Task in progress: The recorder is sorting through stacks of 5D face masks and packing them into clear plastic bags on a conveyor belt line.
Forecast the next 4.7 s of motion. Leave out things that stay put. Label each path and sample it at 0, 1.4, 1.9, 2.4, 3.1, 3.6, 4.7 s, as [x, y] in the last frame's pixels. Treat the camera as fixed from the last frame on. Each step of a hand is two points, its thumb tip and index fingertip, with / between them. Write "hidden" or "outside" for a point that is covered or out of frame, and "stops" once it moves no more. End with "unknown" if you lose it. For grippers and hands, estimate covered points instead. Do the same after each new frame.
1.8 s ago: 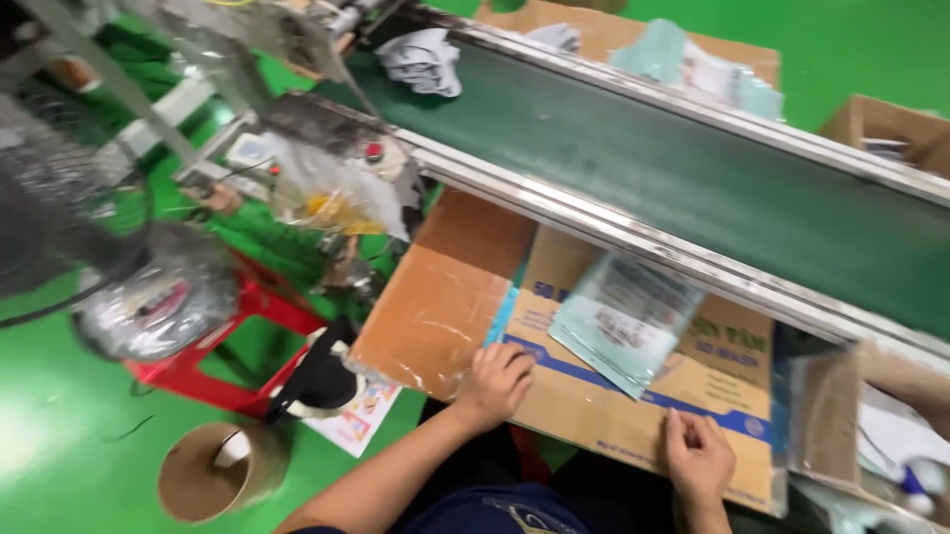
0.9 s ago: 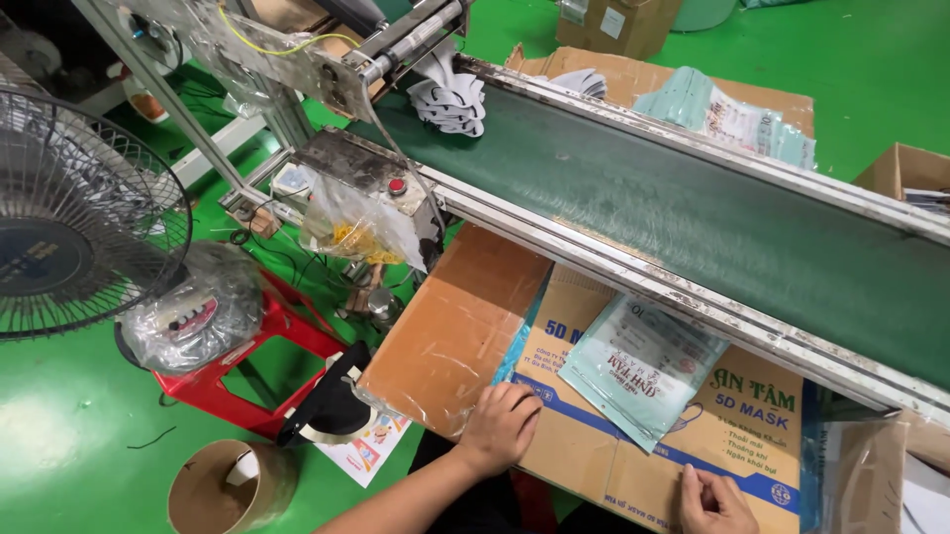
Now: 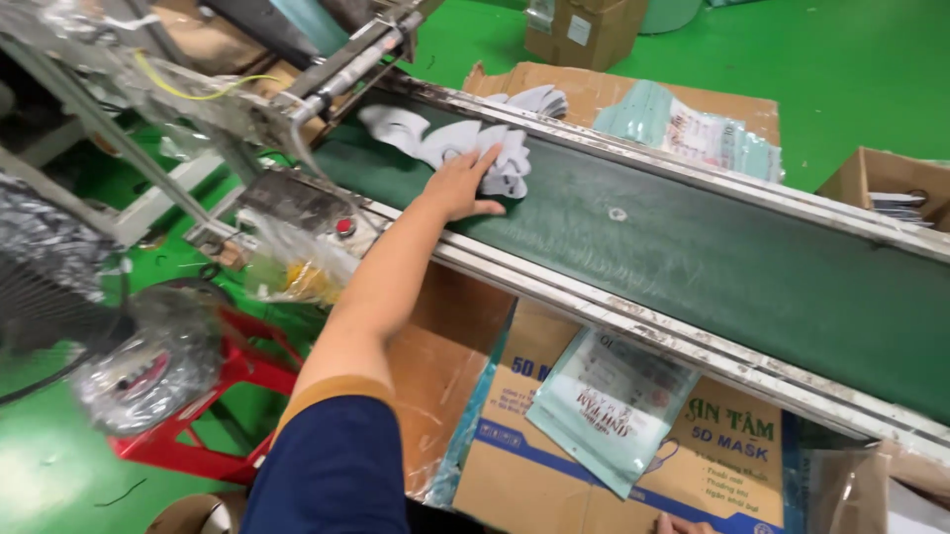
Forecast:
stack of grey masks: [478, 154] [570, 469] [580, 470] [576, 502] [557, 452] [631, 432] outside
printed plastic mask bag: [612, 403] [612, 403] [612, 403] [637, 400] [621, 482] [625, 450] outside
left hand: [497, 209]/[495, 144] [559, 514]/[568, 435] [542, 503]/[557, 465] [569, 503]/[601, 435] [553, 458]/[571, 434] [579, 458]/[595, 441] outside
right hand: [664, 508]/[671, 510] [564, 514]/[579, 460] [571, 518]/[580, 469] [615, 439]/[621, 435] [616, 444]/[603, 427] [565, 490]/[572, 442] outside/[661, 530]

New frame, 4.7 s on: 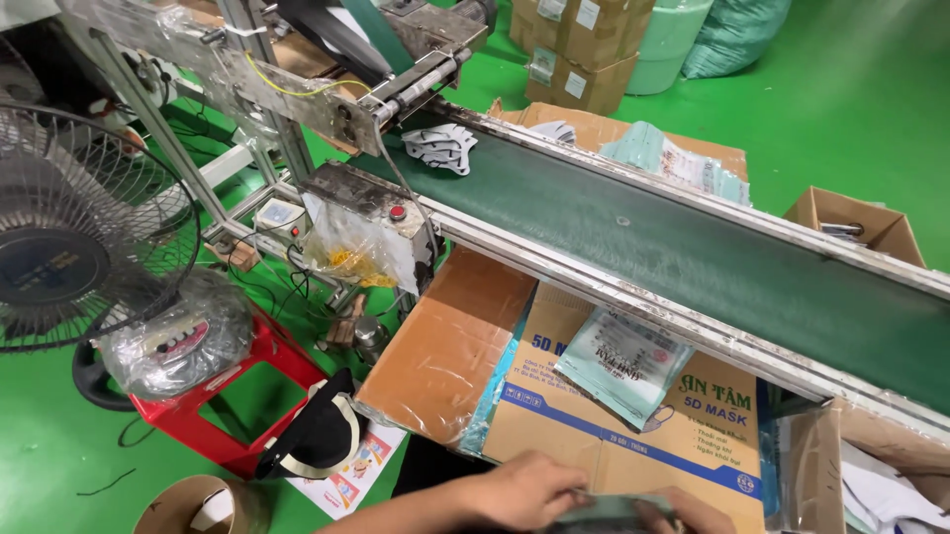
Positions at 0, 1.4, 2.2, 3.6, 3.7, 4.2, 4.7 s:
stack of grey masks: [439, 147] [439, 147] [439, 147] [525, 174] [531, 161] [530, 175] [532, 183]
left hand: [578, 504]/[572, 500] [505, 395]/[499, 374] [506, 408]/[499, 389] [519, 164]/[517, 158] [525, 155]/[522, 146] [515, 177]/[532, 164] [531, 191]/[531, 190]
right hand: [652, 504]/[647, 488] [652, 456]/[657, 461] [651, 477]/[656, 480] [665, 478]/[670, 481] [666, 475]/[669, 478] [653, 473]/[656, 479] [662, 481]/[665, 490]

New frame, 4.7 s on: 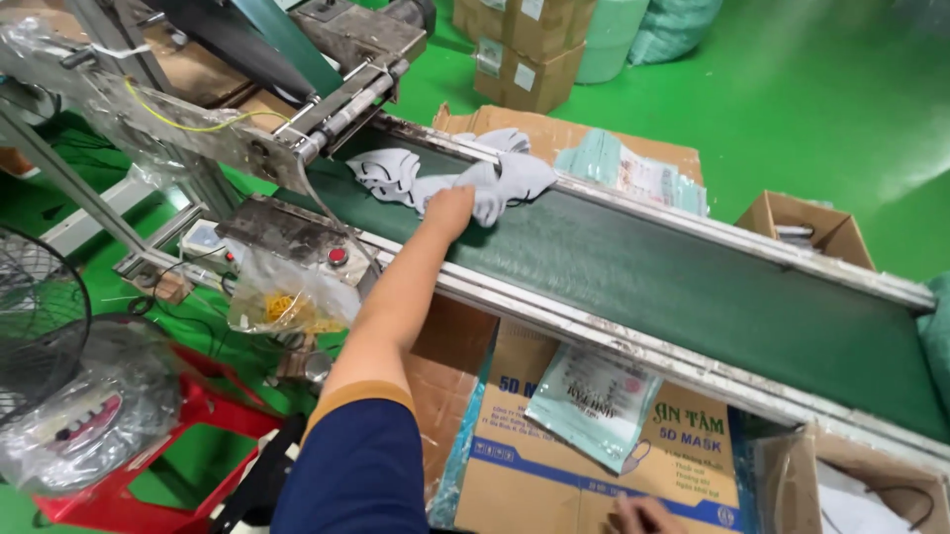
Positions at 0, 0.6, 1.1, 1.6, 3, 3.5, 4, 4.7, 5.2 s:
stack of grey masks: [472, 193] [631, 396] [645, 435] [552, 482] [563, 483] [533, 502] [561, 497] outside outside
single grey mask: [525, 177] [525, 177] [552, 197] hidden hidden hidden hidden hidden hidden
printed plastic mask bag: [592, 403] [592, 403] [592, 403] [592, 403] [592, 403] [592, 403] [592, 403] [574, 411] [571, 430]
left hand: [472, 200]/[472, 198] [598, 344]/[597, 336] [524, 203]/[524, 202] [559, 436]/[582, 420] [535, 494]/[541, 454] [508, 508]/[523, 440] [520, 495]/[529, 442] [504, 521]/[535, 449] [517, 532]/[537, 484]
right hand: [622, 496]/[625, 505] [638, 406]/[636, 391] [652, 461]/[651, 444] [575, 452]/[563, 429] [570, 470]/[598, 451] [532, 489]/[535, 456] [540, 511]/[542, 473] [553, 460]/[553, 445] [552, 435]/[542, 424]

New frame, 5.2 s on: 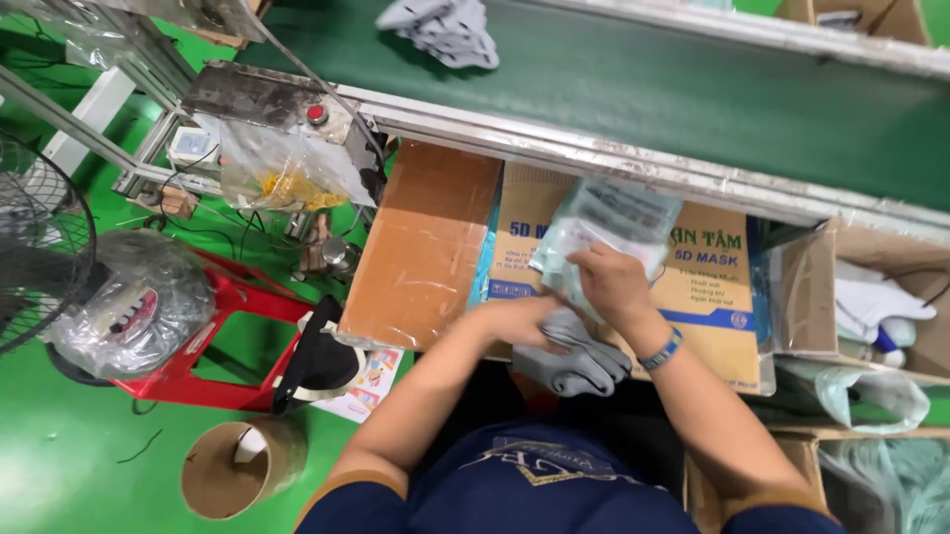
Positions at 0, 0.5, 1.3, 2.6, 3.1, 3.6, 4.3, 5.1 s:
stack of grey masks: [572, 357] [548, 306] [617, 325] [900, 161] hidden hidden hidden hidden
printed plastic mask bag: [601, 249] [624, 288] [609, 324] [915, 141] hidden hidden hidden hidden
stack of grey masks: [442, 31] [442, 31] [442, 31] [442, 31] [446, 26] [480, 26] [567, 309] [567, 301]
left hand: [559, 357]/[574, 318] [551, 306]/[551, 291] [582, 343]/[609, 337] [540, 275]/[546, 229] [472, 98]/outside [478, 27]/[471, 22] [554, 357]/[554, 268] [536, 319]/[542, 295]
right hand: [584, 270]/[573, 262] [571, 297]/[573, 267] [569, 389]/[564, 345] outside/[944, 242] [672, 319]/[674, 318] [671, 308]/[673, 307] [568, 346]/[576, 303] [569, 354]/[568, 324]

